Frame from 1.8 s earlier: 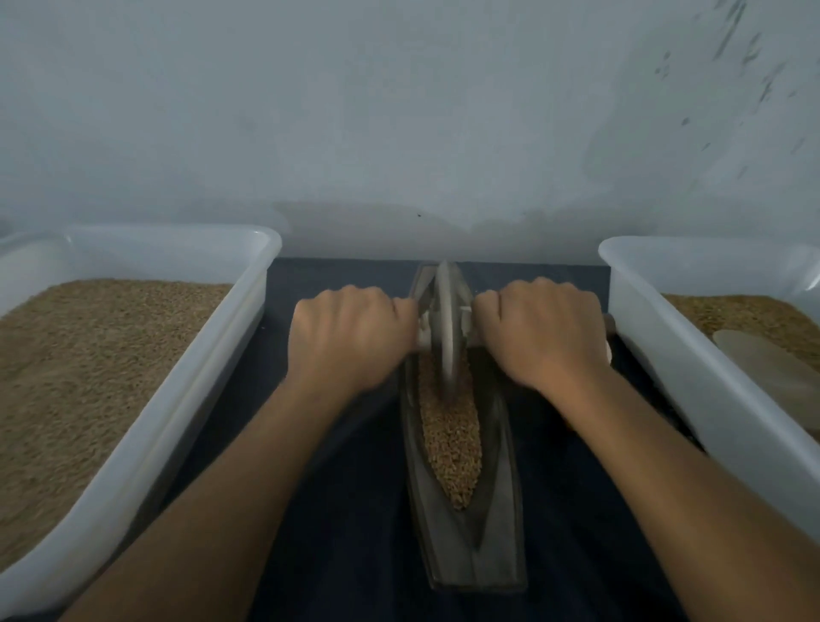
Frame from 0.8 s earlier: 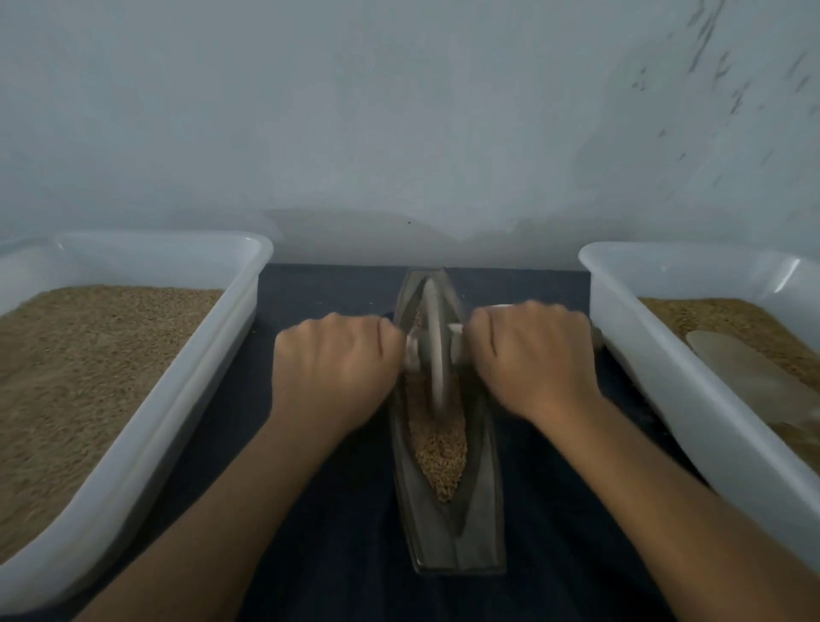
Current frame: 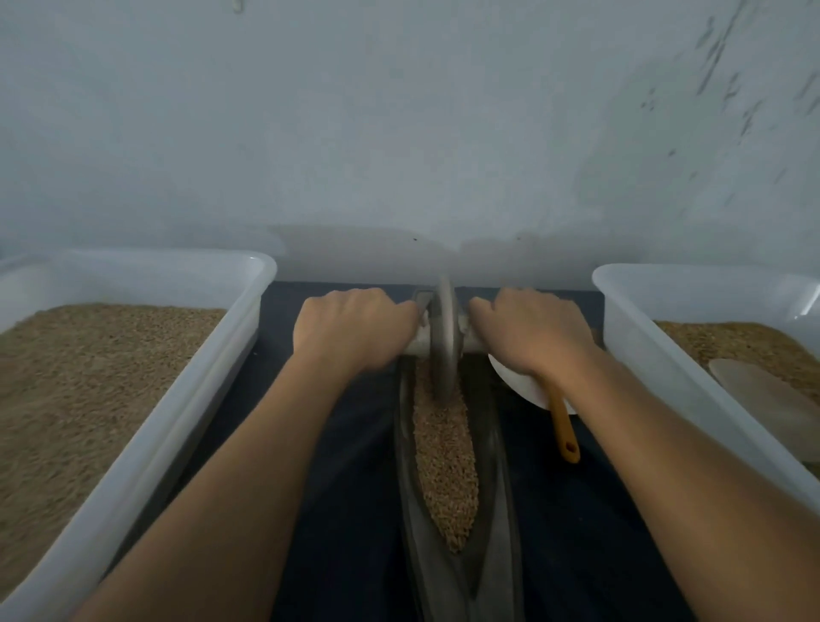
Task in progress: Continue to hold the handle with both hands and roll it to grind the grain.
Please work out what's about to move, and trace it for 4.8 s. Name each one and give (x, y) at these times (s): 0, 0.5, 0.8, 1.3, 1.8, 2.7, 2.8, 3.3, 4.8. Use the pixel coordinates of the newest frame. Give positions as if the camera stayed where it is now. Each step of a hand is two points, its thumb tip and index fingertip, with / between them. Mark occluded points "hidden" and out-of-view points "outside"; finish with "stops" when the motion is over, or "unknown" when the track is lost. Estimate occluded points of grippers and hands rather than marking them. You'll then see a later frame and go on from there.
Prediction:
metal grinding wheel with two handles: (445, 339) (451, 389) (439, 331) (455, 400) (439, 337) (440, 343) (441, 348) (444, 402) (441, 360)
left hand: (399, 313)/(378, 328) (389, 369)/(368, 397) (387, 327)/(384, 329) (379, 377)/(363, 420) (393, 319)/(377, 329) (391, 323)/(374, 336) (388, 322)/(370, 341) (383, 381)/(364, 416) (382, 348)/(367, 368)
right hand: (484, 298)/(500, 334) (506, 347)/(518, 403) (470, 286)/(496, 322) (514, 365)/(523, 412) (481, 291)/(501, 329) (481, 293)/(499, 331) (486, 301)/(498, 335) (499, 354)/(514, 404) (492, 319)/(509, 367)

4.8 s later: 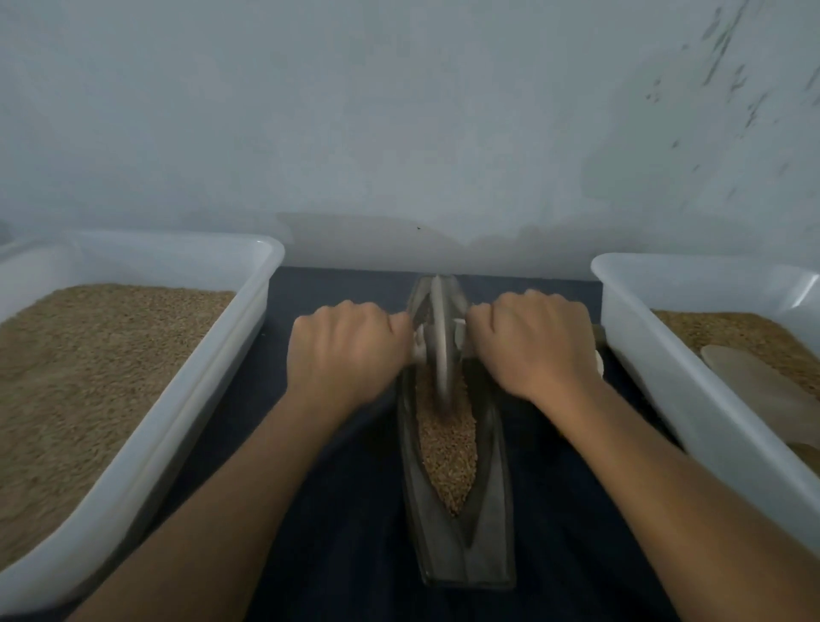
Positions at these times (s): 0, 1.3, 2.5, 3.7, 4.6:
metal grinding wheel with two handles: (442, 341) (454, 374) (445, 319) (443, 335) (437, 331)
left hand: (386, 329)/(371, 347) (388, 342)/(373, 385) (404, 279)/(379, 304) (387, 313)/(378, 326) (384, 313)/(369, 329)
right hand: (492, 302)/(507, 348) (511, 336)/(516, 386) (487, 279)/(501, 311) (486, 291)/(503, 331) (485, 288)/(504, 335)

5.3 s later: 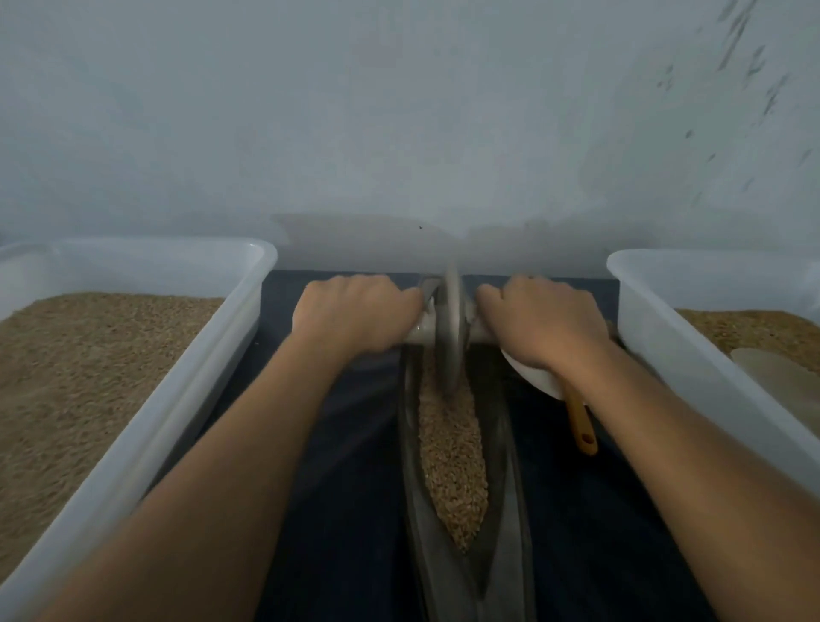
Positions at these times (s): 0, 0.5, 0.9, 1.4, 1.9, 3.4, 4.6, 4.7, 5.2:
metal grinding wheel with two handles: (451, 328) (459, 386) (459, 349) (455, 368) (455, 344) (451, 378) (457, 387) (451, 363) (439, 345)
left hand: (402, 296)/(377, 311) (383, 367)/(371, 405) (413, 312)/(379, 325) (396, 334)/(380, 365) (395, 319)/(378, 331) (388, 353)/(367, 392) (390, 354)/(371, 400) (392, 343)/(372, 364) (383, 328)/(367, 345)
right hand: (493, 288)/(508, 318) (519, 343)/(529, 394) (504, 313)/(520, 342) (510, 324)/(522, 375) (501, 300)/(520, 346) (508, 337)/(522, 389) (515, 348)/(529, 391) (502, 315)/(525, 369) (487, 293)/(512, 345)

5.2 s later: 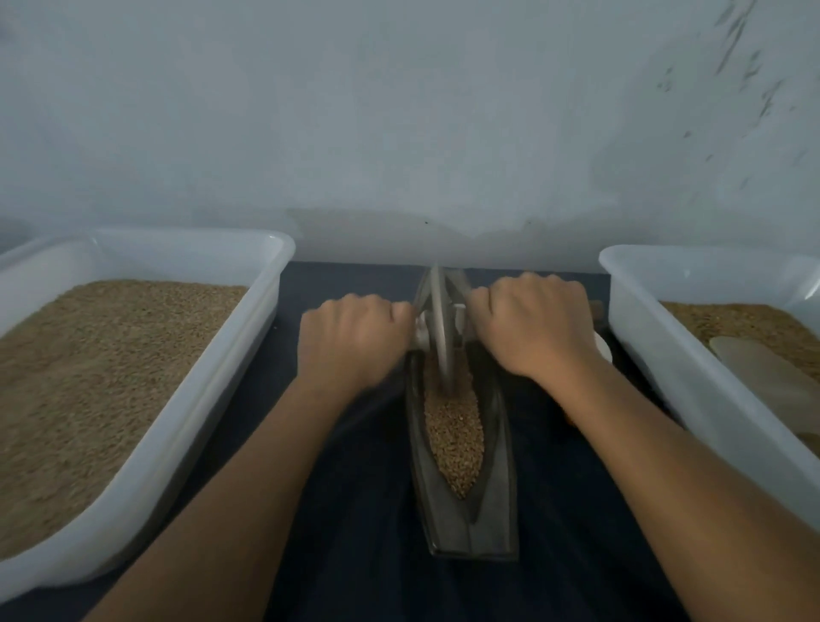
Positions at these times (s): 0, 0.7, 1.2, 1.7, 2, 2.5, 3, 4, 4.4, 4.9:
metal grinding wheel with two handles: (442, 328) (447, 306) (462, 360) (455, 307) (447, 327) (458, 336) (446, 326) (446, 317) (455, 355) (455, 304)
left hand: (392, 313)/(377, 327) (408, 278)/(385, 297) (397, 340)/(380, 373) (418, 268)/(393, 296) (387, 317)/(381, 329) (404, 316)/(385, 328) (397, 303)/(378, 322) (407, 288)/(384, 305) (405, 337)/(387, 363) (416, 279)/(393, 291)
right hand: (486, 281)/(509, 329) (479, 259)/(502, 296) (512, 324)/(520, 374) (490, 269)/(506, 302) (493, 285)/(510, 329) (502, 295)/(518, 339) (486, 282)/(509, 325) (480, 271)/(501, 307) (507, 322)/(516, 369) (484, 285)/(492, 307)

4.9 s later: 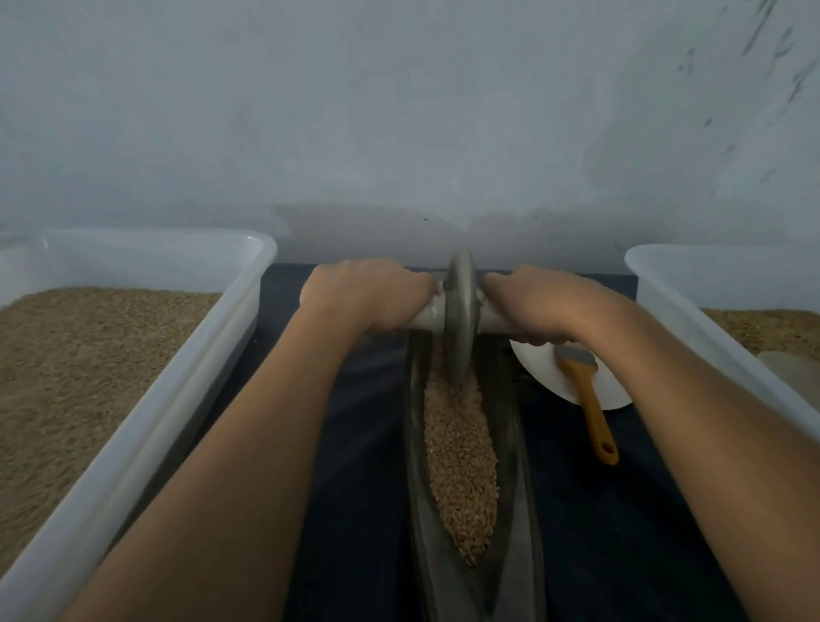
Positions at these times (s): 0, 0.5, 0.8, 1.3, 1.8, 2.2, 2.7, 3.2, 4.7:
metal grinding wheel with two handles: (461, 314) (470, 390) (466, 363) (460, 312) (472, 385) (453, 307) (472, 408) (463, 319) (469, 379)
left hand: (416, 286)/(390, 299) (397, 356)/(375, 403) (398, 323)/(379, 379) (402, 288)/(386, 322) (404, 348)/(386, 391) (407, 275)/(387, 294) (395, 376)/(382, 422) (406, 288)/(385, 313) (403, 353)/(383, 394)
right hand: (493, 292)/(503, 316) (532, 347)/(546, 414) (525, 311)/(540, 377) (509, 271)/(527, 321) (539, 350)/(540, 403) (499, 273)/(517, 299) (541, 369)/(553, 415) (514, 278)/(523, 313) (534, 344)/(538, 392)

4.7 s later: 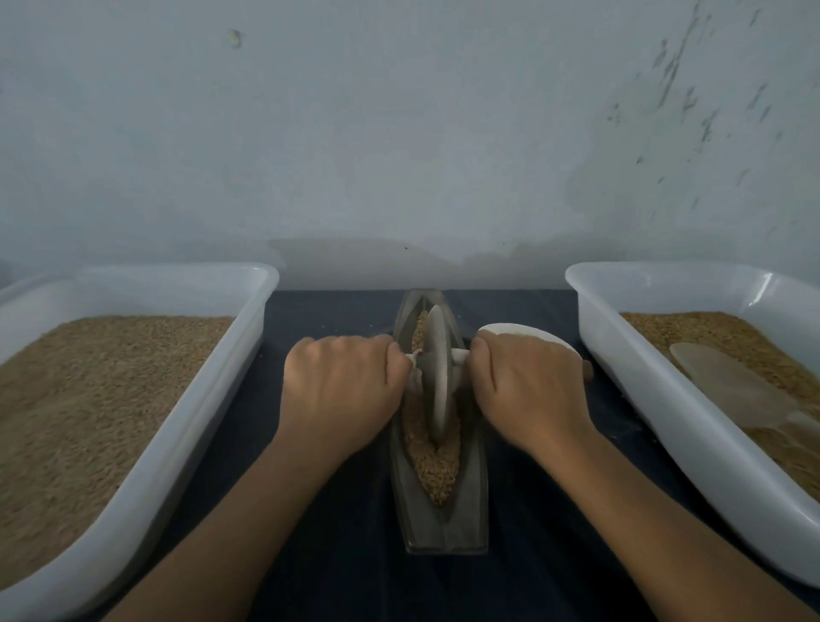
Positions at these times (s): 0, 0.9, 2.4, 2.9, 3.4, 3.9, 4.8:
metal grinding wheel with two handles: (437, 371) (432, 379) (434, 343) (434, 364) (433, 346) (430, 351) (431, 360)
left hand: (385, 354)/(370, 385) (378, 361)/(364, 390) (394, 311)/(368, 335) (380, 345)/(365, 369) (373, 341)/(370, 357) (380, 338)/(370, 350) (373, 351)/(361, 365)
right hand: (482, 339)/(491, 379) (474, 339)/(489, 380) (473, 307)/(489, 344) (478, 322)/(495, 369) (473, 311)/(486, 350) (467, 310)/(484, 351) (472, 325)/(485, 365)

